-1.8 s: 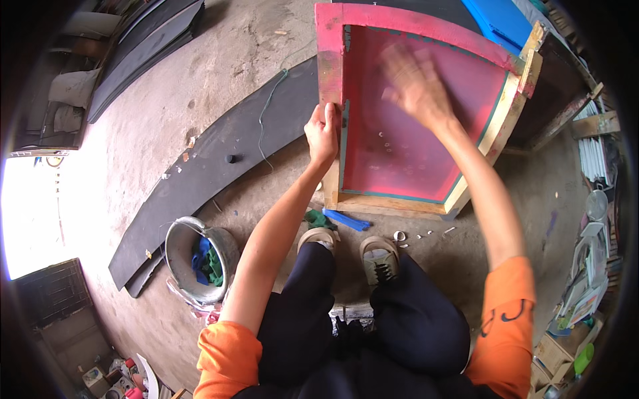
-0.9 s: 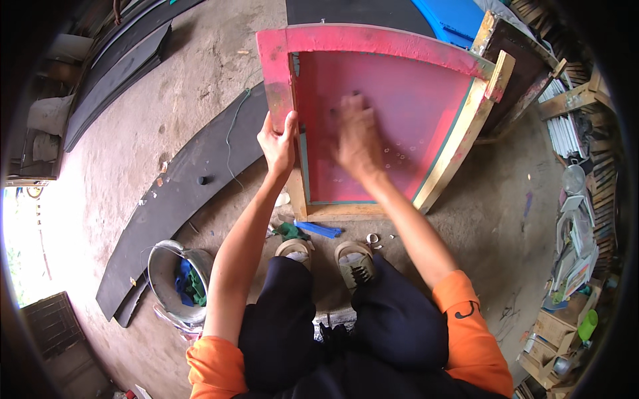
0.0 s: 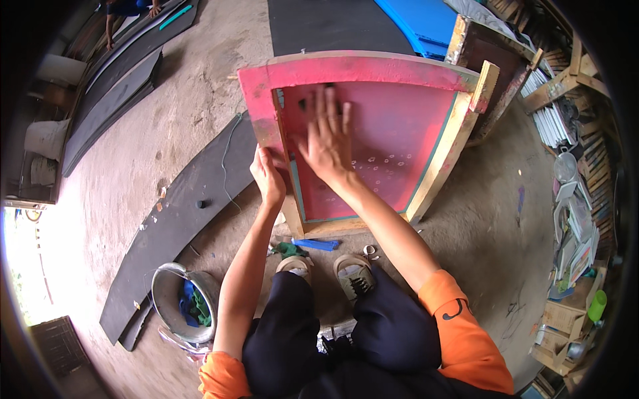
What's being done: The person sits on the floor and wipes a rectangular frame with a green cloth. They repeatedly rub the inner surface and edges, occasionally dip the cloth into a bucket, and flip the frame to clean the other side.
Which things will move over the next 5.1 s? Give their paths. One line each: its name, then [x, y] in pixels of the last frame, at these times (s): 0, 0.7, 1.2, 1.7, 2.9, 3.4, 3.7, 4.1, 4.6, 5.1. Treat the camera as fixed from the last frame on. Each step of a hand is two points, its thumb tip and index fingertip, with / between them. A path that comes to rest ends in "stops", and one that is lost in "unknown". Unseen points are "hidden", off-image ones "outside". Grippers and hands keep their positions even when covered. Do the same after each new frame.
wooden screen frame with pink mesh: [361, 145] [353, 142] [350, 137] [355, 137] [358, 137] [355, 135] [362, 129] stops
small green cloth: [312, 100] [370, 150] [374, 159] [340, 166] [376, 106] [370, 126] [320, 183] [307, 214] [296, 217] [294, 219]
left hand: [259, 147]/[274, 149] [255, 141]/[271, 148] [257, 134]/[268, 137] [275, 127]/[278, 129] [275, 128]/[278, 133] [261, 146]/[263, 133] [256, 226]/[249, 211] [287, 228]/[277, 209] [285, 234]/[279, 224] [291, 234]/[279, 227]
right hand: [292, 135]/[311, 95] [346, 167]/[362, 141] [345, 178]/[362, 151] [347, 175]/[340, 155] [374, 117]/[378, 94] [378, 126]/[378, 125] [332, 172]/[323, 168] [310, 210]/[307, 205] [298, 213]/[293, 209] [302, 214]/[294, 213]

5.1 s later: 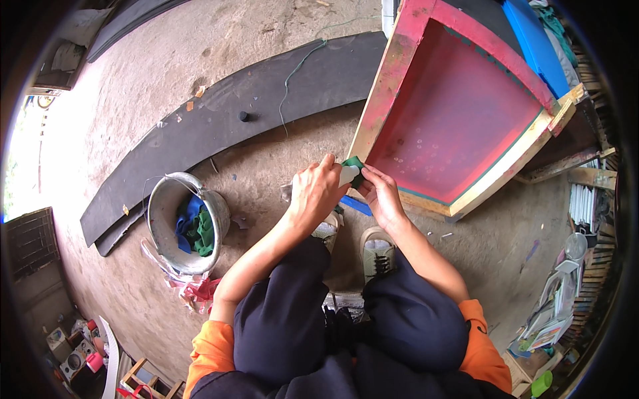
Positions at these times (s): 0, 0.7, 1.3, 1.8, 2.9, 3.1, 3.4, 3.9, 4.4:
wooden screen frame with pink mesh: [451, 115] [451, 115] [451, 115] [448, 116] [459, 123] [453, 122] [449, 120] [455, 130] [450, 131]
small green cloth: [354, 171] [410, 148] [406, 154] [424, 111] [432, 100] [404, 133] [421, 91] [434, 128] [453, 115]
small white plastic bottle: [347, 175] [305, 157] [319, 157] stops
left hand: [348, 186]/[337, 173] [311, 166]/[309, 149] [299, 143]/[290, 122] [365, 75]/[371, 72] [366, 95]/[374, 101] [360, 96]/[368, 96] [358, 96]/[363, 94] [394, 112]/[382, 95] [388, 114]/[379, 99]
right hand: [367, 169]/[356, 164] [428, 149]/[423, 146] [402, 182]/[397, 157] [420, 145]/[418, 115] [421, 138]/[424, 110] [401, 149]/[410, 125] [395, 134]/[410, 99] [430, 141]/[455, 116] [437, 149]/[450, 118]

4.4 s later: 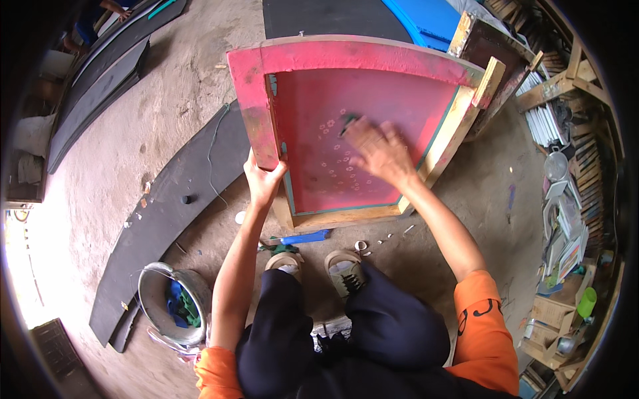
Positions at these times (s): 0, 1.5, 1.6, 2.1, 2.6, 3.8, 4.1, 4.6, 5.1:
small green cloth: [349, 124] [365, 140] [374, 151] [351, 144] [324, 128] [361, 165] [354, 169] [354, 188] [357, 191]
left hand: [285, 155]/[275, 145] [272, 109]/[256, 92] [272, 106]/[255, 90] [278, 99]/[256, 88] [240, 94]/[250, 93] [242, 93]/[253, 94] [239, 93]/[250, 92] [244, 91]/[255, 90] [245, 93]/[255, 88]
right hand: [350, 161]/[345, 129] [351, 177]/[343, 149] [349, 179]/[351, 148] [353, 174]/[342, 145] [321, 161]/[312, 136] [361, 184]/[352, 164] [354, 175]/[353, 170] [357, 190]/[355, 188] [361, 190]/[360, 190]

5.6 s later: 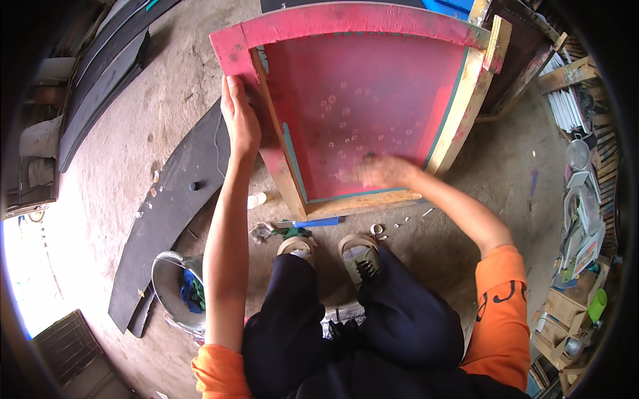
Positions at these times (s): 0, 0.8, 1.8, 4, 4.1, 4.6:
small green cloth: [367, 161] [333, 167] [338, 160] hidden hidden hidden
left hand: [232, 76]/[246, 69] [235, 69]/[252, 69] [238, 77]/[252, 69] [258, 84]/[244, 77] stops
right hand: [363, 187]/[343, 172] [323, 195]/[311, 173] [336, 195]/[315, 177] [345, 147]/[346, 109] [355, 104]/[390, 72] [346, 120]/[361, 79]

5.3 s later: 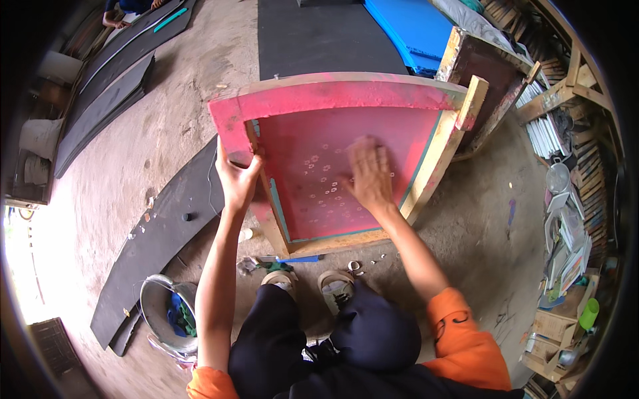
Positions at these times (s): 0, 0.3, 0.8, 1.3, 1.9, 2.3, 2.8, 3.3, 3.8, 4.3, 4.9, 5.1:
wooden screen frame with pink mesh: [344, 170] [344, 175] [343, 172] [342, 165] [340, 156] [340, 156] [342, 156] [342, 160] [339, 155] stops
small green cloth: hidden hidden hidden hidden [408, 137] [402, 167] [376, 196] [337, 212] [331, 210] [339, 206] [330, 189] [326, 183]
left hand: [258, 154]/[240, 130] [258, 158]/[239, 135] [259, 155]/[243, 137] [251, 152]/[237, 138] [242, 144]/[231, 132] [242, 142]/[231, 130] [246, 139]/[234, 128] [255, 132]/[241, 123] [234, 119]/[247, 120] [238, 117]/[248, 118] [241, 116]/[250, 116] [249, 121]/[252, 121]
right hand: [334, 181]/[345, 148] [328, 179]/[344, 145] [342, 180]/[372, 153] [355, 162]/[393, 141] [349, 142]/[393, 124] [350, 170]/[390, 154] [338, 211]/[360, 184] [326, 226]/[323, 200] [325, 216]/[318, 193] [329, 220]/[314, 209] [347, 136]/[361, 108] [328, 195]/[329, 175]

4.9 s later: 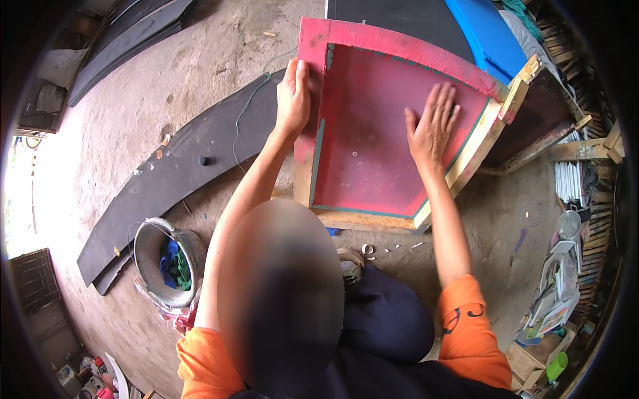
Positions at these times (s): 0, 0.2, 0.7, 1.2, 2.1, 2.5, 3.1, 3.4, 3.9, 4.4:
small green cloth: [371, 165] [371, 157] [370, 133] [325, 220] stops
larger dark green cloth: hidden hidden hidden hidden [186, 265] [160, 251] [129, 258] [110, 268] [360, 195] [388, 169]
left hand: [302, 61]/[309, 65] [309, 69]/[308, 71] [264, 164]/[267, 154] [215, 212]/[222, 203] [181, 271]/[178, 270] [165, 255]/[164, 255] [140, 242]/[143, 242] [105, 212]/[108, 209] [259, 173]/[251, 150] [295, 123]/[295, 125]
right hand: [402, 116]/[425, 93] [363, 169]/[369, 149] [386, 134]/[373, 124] [356, 151]/[344, 146] [194, 248]/[185, 244] [160, 224]/[159, 223] [135, 229]/[131, 219] [161, 197]/[157, 168] [370, 156]/[367, 145] [384, 163]/[391, 155]

